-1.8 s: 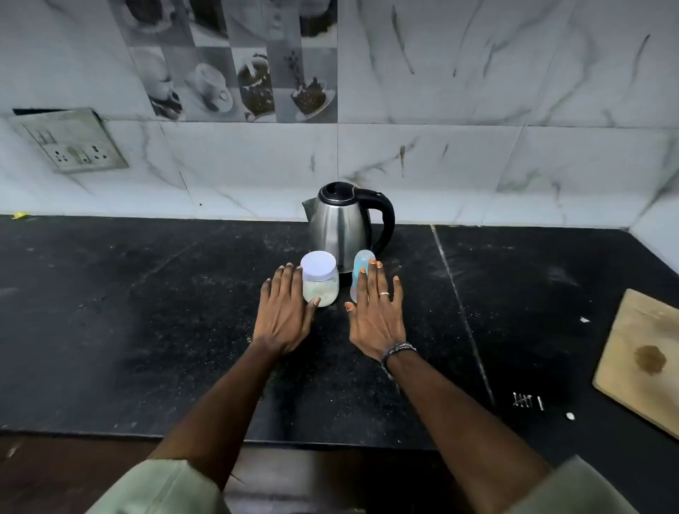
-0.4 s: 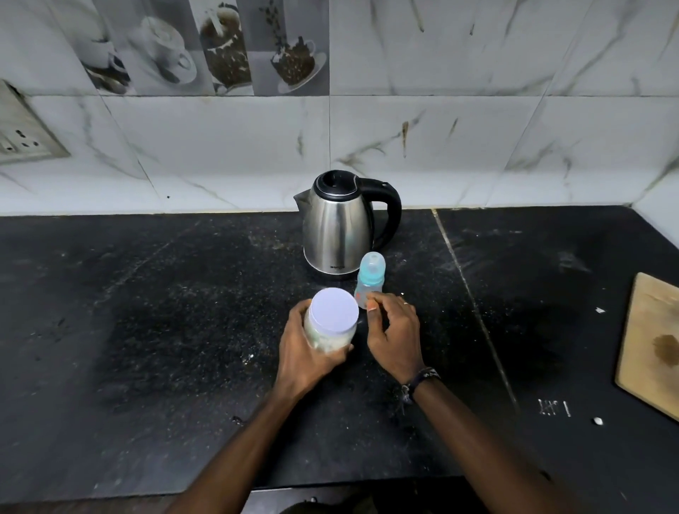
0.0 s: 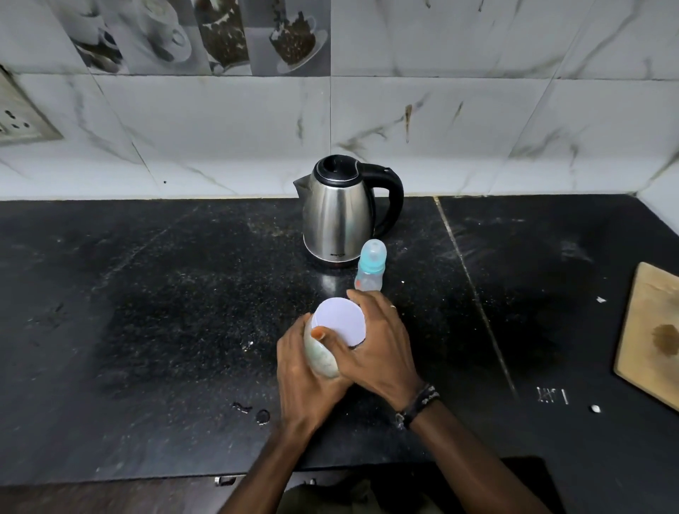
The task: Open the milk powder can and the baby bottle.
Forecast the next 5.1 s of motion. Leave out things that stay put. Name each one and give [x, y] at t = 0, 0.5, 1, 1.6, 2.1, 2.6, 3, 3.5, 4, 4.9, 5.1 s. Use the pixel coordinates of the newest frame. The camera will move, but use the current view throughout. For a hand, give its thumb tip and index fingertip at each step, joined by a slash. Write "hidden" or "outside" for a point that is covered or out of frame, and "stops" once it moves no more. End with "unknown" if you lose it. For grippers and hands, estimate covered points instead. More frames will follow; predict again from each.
clear milk powder jar: [327, 350] [318, 370] [311, 372] [305, 384] [301, 386] [294, 381] [294, 381] [277, 361] [252, 354] stops
lavender jar lid: [338, 321] [333, 337] [327, 342] [310, 350] [308, 350] [304, 353] [300, 347] [315, 329] [319, 343] [306, 354] [306, 352]
mint green measuring scoop: hidden hidden hidden hidden hidden hidden hidden [283, 357] [256, 353] [250, 354] [250, 355]
left hand: [354, 363]/[313, 320] [356, 380]/[312, 336] [346, 400]/[325, 335] [334, 407]/[315, 350] [332, 407]/[317, 343] [326, 402]/[304, 341] [324, 402]/[305, 343] [307, 392]/[268, 334] [284, 380]/[248, 330] stops
right hand: [318, 329]/[347, 296] [303, 342]/[350, 335] [299, 352]/[341, 339] [278, 368]/[310, 310] [276, 378]/[288, 302] [283, 392]/[267, 324] [281, 364]/[283, 324] [317, 355]/[301, 312] [319, 373]/[330, 343] [306, 378]/[320, 325] [302, 380]/[321, 325]

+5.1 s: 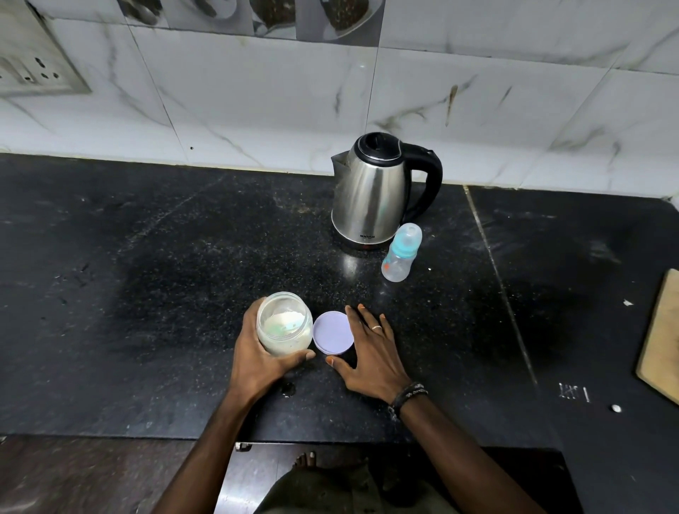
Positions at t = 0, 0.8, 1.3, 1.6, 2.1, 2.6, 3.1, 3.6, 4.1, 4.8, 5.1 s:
clear baby bottle: [398, 265] [398, 265] [398, 265] [397, 264] [403, 291] [396, 348] [389, 359] [377, 357] [374, 356] [377, 362] [374, 362]
clear dome bottle cap: [408, 235] [408, 235] [408, 235] [404, 235] [414, 261] [421, 309] [422, 317] [416, 320] [429, 298] [420, 300] [420, 304]
teal bottle ring with nipple: [404, 248] [404, 248] [404, 248] [400, 249] [409, 276] [400, 327] [388, 342] [379, 336] [378, 330] [383, 338] [380, 339]
left hand: [315, 358]/[277, 300] [337, 296]/[295, 254] [404, 281]/[375, 243] [412, 276]/[387, 248] [424, 293]/[402, 282] [420, 347]/[400, 333] [420, 364]/[389, 320] [392, 364]/[390, 342] [397, 358]/[382, 331] [399, 366]/[383, 338] [389, 368]/[376, 339]
right hand: [329, 357]/[349, 305] [387, 315]/[382, 315] [422, 314]/[419, 305] [433, 317]/[429, 307] [447, 311]/[443, 301] [398, 307]/[419, 288] [383, 310]/[430, 324] [386, 315]/[400, 298] [415, 302]/[430, 271] [419, 314]/[425, 281] [417, 319]/[428, 285]

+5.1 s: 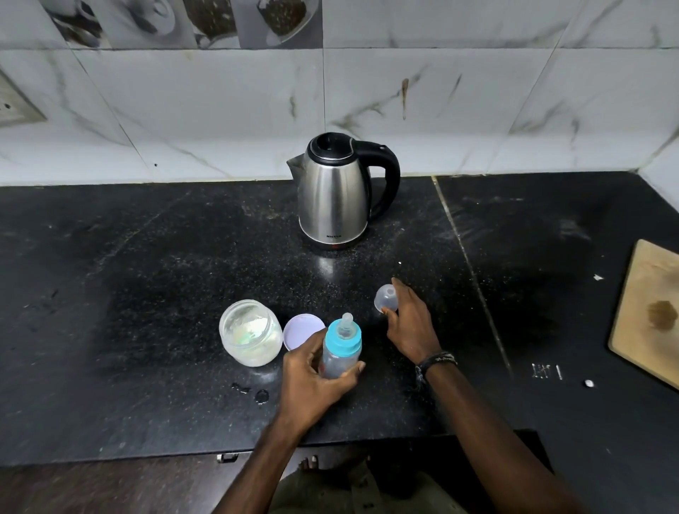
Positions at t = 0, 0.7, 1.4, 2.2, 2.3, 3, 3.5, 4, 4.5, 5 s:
clear baby bottle: [341, 360] [332, 349] [338, 361] [329, 355] [330, 358] [332, 358] [348, 341] [366, 328] [366, 327] [368, 323]
teal bottle ring with nipple: [344, 337] [345, 320] [352, 333] [337, 329] [338, 330] [343, 332] [391, 306] [411, 318] [410, 323] [407, 325]
left hand: [356, 365]/[341, 338] [347, 348]/[336, 333] [360, 376]/[357, 357] [353, 363]/[342, 324] [354, 364]/[344, 327] [358, 364]/[343, 330] [369, 345]/[345, 319] [386, 341]/[362, 314] [385, 344]/[354, 306] [396, 353]/[333, 290]
right hand: [388, 314]/[396, 279] [323, 327]/[360, 312] [330, 339]/[354, 323] [327, 353]/[346, 273] [316, 352]/[356, 269] [320, 348]/[357, 275] [383, 325]/[411, 270] [405, 338]/[424, 289] [406, 341]/[420, 295] [412, 315]/[427, 290]

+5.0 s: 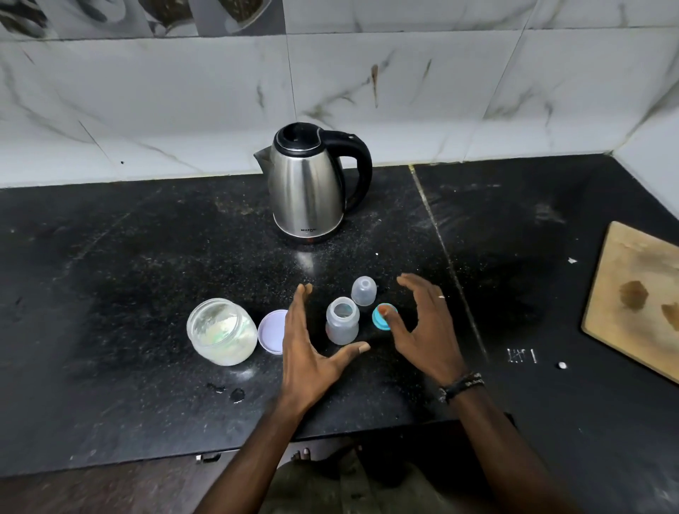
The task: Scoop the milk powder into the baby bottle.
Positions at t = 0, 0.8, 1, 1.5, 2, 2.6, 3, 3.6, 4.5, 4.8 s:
clear milk powder jar: [223, 333] [223, 333] [220, 334] [231, 333] [241, 333] [223, 326] [226, 327] [233, 328] stops
mint green measuring scoop: [221, 333] [221, 333] [218, 334] [243, 328] [252, 332] [222, 328] [217, 329] [223, 333] [227, 330] [231, 339]
left hand: [368, 345]/[303, 285] [252, 353]/[170, 311] [254, 353]/[190, 308] [250, 345]/[210, 308] [260, 346]/[220, 309] [249, 338]/[200, 303] [253, 339]/[202, 307] [260, 339]/[211, 308] [254, 341]/[204, 309] [259, 345]/[211, 310]
right hand: [384, 307]/[399, 281] [236, 315]/[233, 309] [225, 317]/[218, 318] [238, 338]/[245, 317] [253, 332]/[258, 318] [225, 328]/[231, 329] [219, 324]/[228, 324] [223, 330]/[234, 332] [232, 320]/[240, 324] [227, 335]/[238, 338]

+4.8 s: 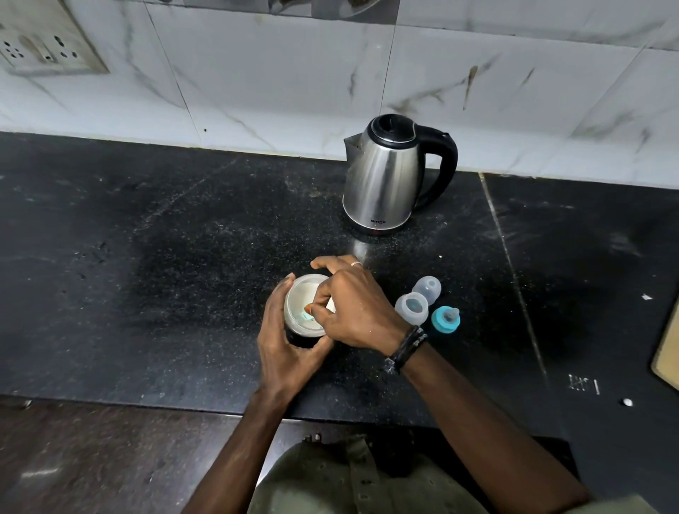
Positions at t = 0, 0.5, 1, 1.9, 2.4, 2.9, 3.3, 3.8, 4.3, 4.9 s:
clear milk powder jar: [308, 306] [302, 307] [293, 309] stops
clear baby bottle: [411, 311] [411, 311] [411, 311] [411, 311] [411, 311] [411, 311] [411, 311] [408, 317] [393, 305] [391, 303]
mint green measuring scoop: [308, 314] [300, 307] [300, 297] [299, 302] [315, 288] [372, 270] [430, 274] [447, 279] [447, 271] [433, 289]
left hand: [331, 325]/[290, 283] [324, 323]/[278, 284] [321, 321]/[277, 283] [317, 328]/[273, 290] [327, 321]/[255, 276] [368, 307]/[300, 258] [416, 330]/[365, 271] [423, 330]/[406, 292] [410, 317]/[389, 286] [405, 315]/[383, 279]
right hand: [309, 309]/[317, 314] [319, 294]/[323, 300] [325, 283]/[331, 294] [320, 290]/[328, 299] [341, 276]/[340, 282] [404, 265]/[399, 269] [461, 274]/[456, 278] [477, 279]/[471, 286] [482, 269]/[471, 274] [463, 285]/[458, 287]

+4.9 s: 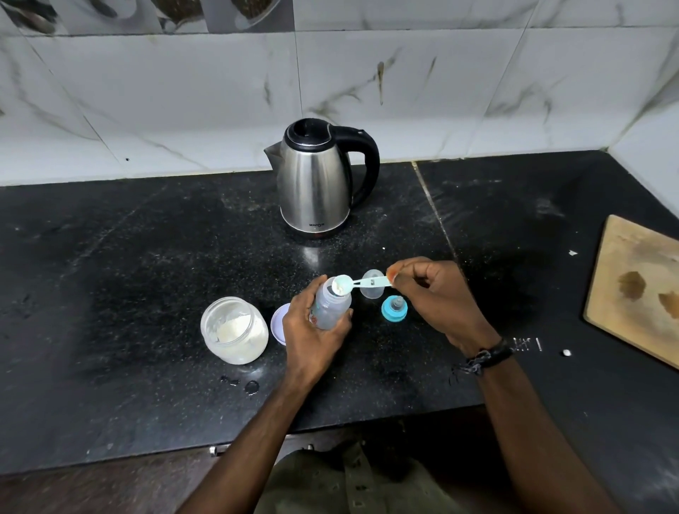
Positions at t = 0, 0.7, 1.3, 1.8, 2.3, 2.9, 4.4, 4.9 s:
clear baby bottle: [331, 304] [335, 304] [337, 308] [338, 311] [338, 312] [340, 309] [352, 320] [349, 318]
mint green measuring scoop: [363, 283] [347, 292] [345, 299] [347, 304] [346, 305] [350, 300] [374, 279] [337, 260]
left hand: [348, 312]/[322, 282] [352, 310]/[330, 276] [354, 318]/[332, 281] [353, 318]/[333, 285] [353, 320]/[334, 287] [356, 318]/[334, 283] [373, 335]/[338, 296] [340, 318]/[285, 273]
right hand: [391, 275]/[385, 277] [348, 300]/[358, 307] [350, 302]/[361, 309] [349, 312]/[364, 318] [350, 310]/[362, 313] [356, 302]/[365, 304] [401, 261]/[396, 274] [369, 243]/[361, 257]

